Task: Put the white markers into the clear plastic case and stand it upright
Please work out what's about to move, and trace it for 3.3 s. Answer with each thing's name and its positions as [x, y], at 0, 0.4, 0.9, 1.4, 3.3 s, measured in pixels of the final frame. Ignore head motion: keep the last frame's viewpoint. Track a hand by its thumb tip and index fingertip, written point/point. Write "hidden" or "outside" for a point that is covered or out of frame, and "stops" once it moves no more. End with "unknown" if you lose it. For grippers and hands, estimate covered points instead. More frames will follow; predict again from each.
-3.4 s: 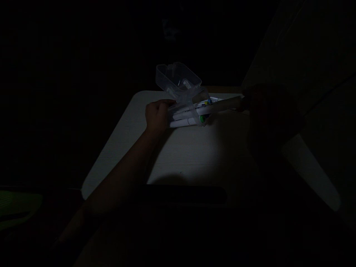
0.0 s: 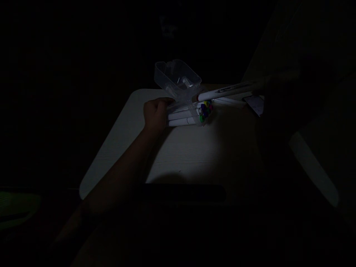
white marker with red cap: [234, 90] [218, 96] [199, 103] [191, 104] hidden
white marker with orange cap: hidden hidden hidden [228, 104] [235, 90]
right hand: [272, 76]/[269, 58] [233, 97]/[237, 82] [234, 99]/[237, 80] [234, 106]/[237, 92] [264, 83]/[269, 71]

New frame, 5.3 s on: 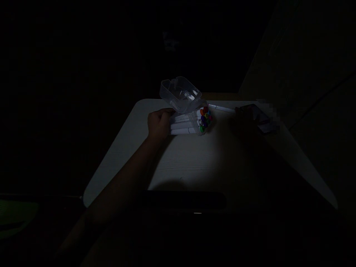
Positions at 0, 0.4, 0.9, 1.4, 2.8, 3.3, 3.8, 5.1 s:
clear plastic case with hinged lid: [187, 117] [187, 117] [186, 117] [185, 117] [187, 115] [199, 119] [198, 118] [203, 114]
white marker with pink cap: [224, 108] [225, 112] [227, 110] [232, 105] [185, 113] hidden hidden hidden
left hand: [167, 112]/[175, 115] [167, 112]/[174, 116] [166, 112]/[173, 117] [166, 112]/[175, 115] [170, 109]/[173, 120] [187, 113]/[196, 115] [177, 104]/[192, 101] [208, 140]/[202, 110]

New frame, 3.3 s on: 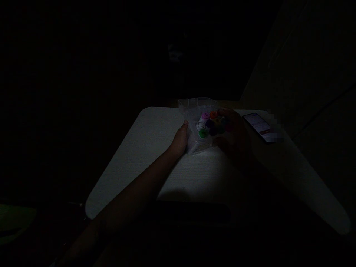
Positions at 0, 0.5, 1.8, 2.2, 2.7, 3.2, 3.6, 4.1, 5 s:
clear plastic case with hinged lid: [203, 129] [202, 129] [207, 125] stops
left hand: [191, 123]/[199, 124] [183, 116]/[196, 112] [212, 150]/[206, 120] [211, 151]/[205, 131] [212, 149]/[205, 130] [212, 147]/[203, 128] stops
right hand: [213, 140]/[216, 112] [213, 134]/[218, 115] [216, 136]/[225, 109] [215, 133]/[207, 119] [208, 131]/[206, 109] [211, 129]/[208, 108] [213, 127]/[207, 106] [213, 131]/[210, 107] [216, 115]/[213, 108]

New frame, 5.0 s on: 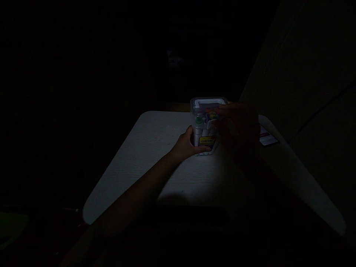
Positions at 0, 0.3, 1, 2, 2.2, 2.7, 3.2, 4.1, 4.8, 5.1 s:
left hand: [212, 149]/[201, 131] [211, 149]/[201, 132] [211, 149]/[200, 133] [187, 136]/[186, 125] [186, 139]/[184, 130] [186, 138]/[184, 130] [186, 138]/[185, 130] [187, 127]/[189, 124] [205, 147]/[205, 132] [206, 147]/[204, 133]
right hand: [214, 120]/[211, 112] [216, 121]/[210, 112] [219, 126]/[209, 109] [224, 134]/[221, 124] [222, 138]/[220, 130] [223, 137]/[221, 130] [222, 137]/[219, 129] [217, 138]/[219, 131] unknown

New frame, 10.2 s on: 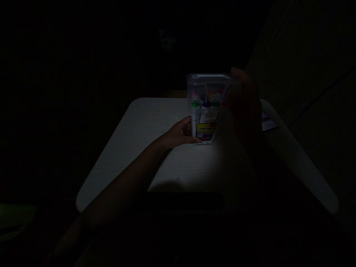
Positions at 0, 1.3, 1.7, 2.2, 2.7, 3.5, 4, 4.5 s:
clear plastic case with hinged lid: [207, 112] [207, 117] [204, 119] [206, 118] [205, 113] [198, 118] [196, 118] [195, 120]
left hand: [202, 144]/[202, 124] [202, 144]/[203, 124] [203, 144]/[203, 123] [202, 145]/[201, 126] [197, 136]/[196, 115] [186, 126]/[179, 106] [174, 109]/[175, 107] unknown
right hand: [229, 95]/[227, 72] [223, 90]/[210, 75] [200, 103]/[189, 97] [212, 101]/[199, 94] [228, 96]/[217, 91] [222, 110]/[218, 111] [218, 109]/[212, 112] [217, 110]/[215, 114]

